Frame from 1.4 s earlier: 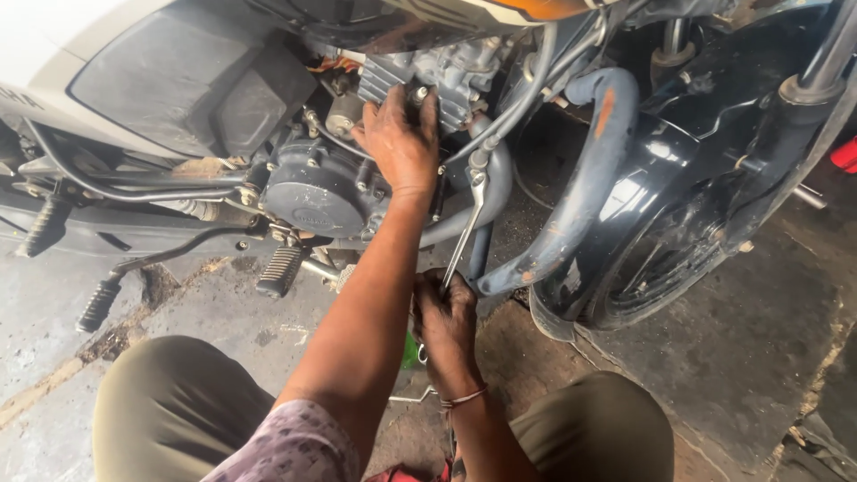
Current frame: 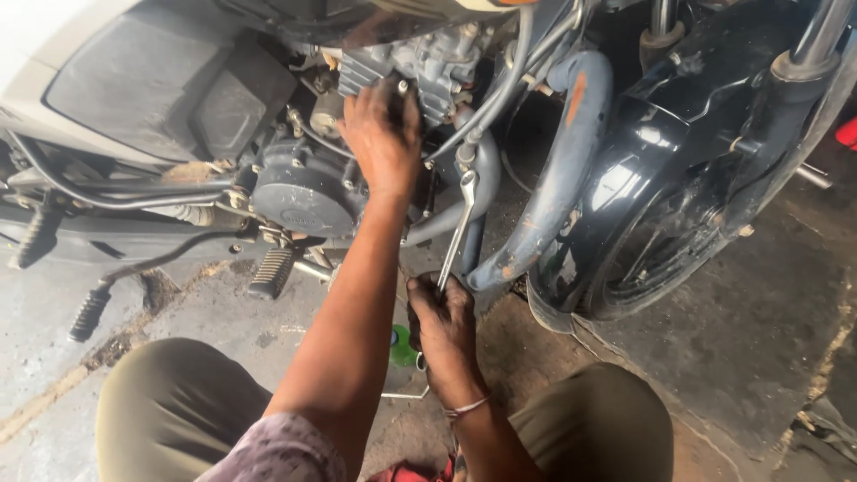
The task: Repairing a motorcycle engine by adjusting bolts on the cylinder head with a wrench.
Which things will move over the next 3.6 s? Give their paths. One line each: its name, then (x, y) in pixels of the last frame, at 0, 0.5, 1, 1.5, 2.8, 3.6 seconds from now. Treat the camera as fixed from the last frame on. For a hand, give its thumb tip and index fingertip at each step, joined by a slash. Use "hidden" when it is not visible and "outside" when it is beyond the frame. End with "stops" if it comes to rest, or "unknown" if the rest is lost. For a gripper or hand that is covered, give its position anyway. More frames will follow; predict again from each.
long silver combination wrench: (451, 254) (447, 261) (446, 263) (444, 270) (431, 272) (430, 273)
left hand: (411, 90)/(390, 82) (415, 100)/(400, 88) (411, 105)/(395, 94) (417, 103)/(402, 104) (408, 99)/(387, 102) (411, 104)/(393, 104)
right hand: (412, 282)/(414, 289) (411, 285)/(412, 289) (410, 289)/(411, 296) (411, 291)/(412, 298) (399, 294)/(400, 302) (397, 293)/(399, 303)

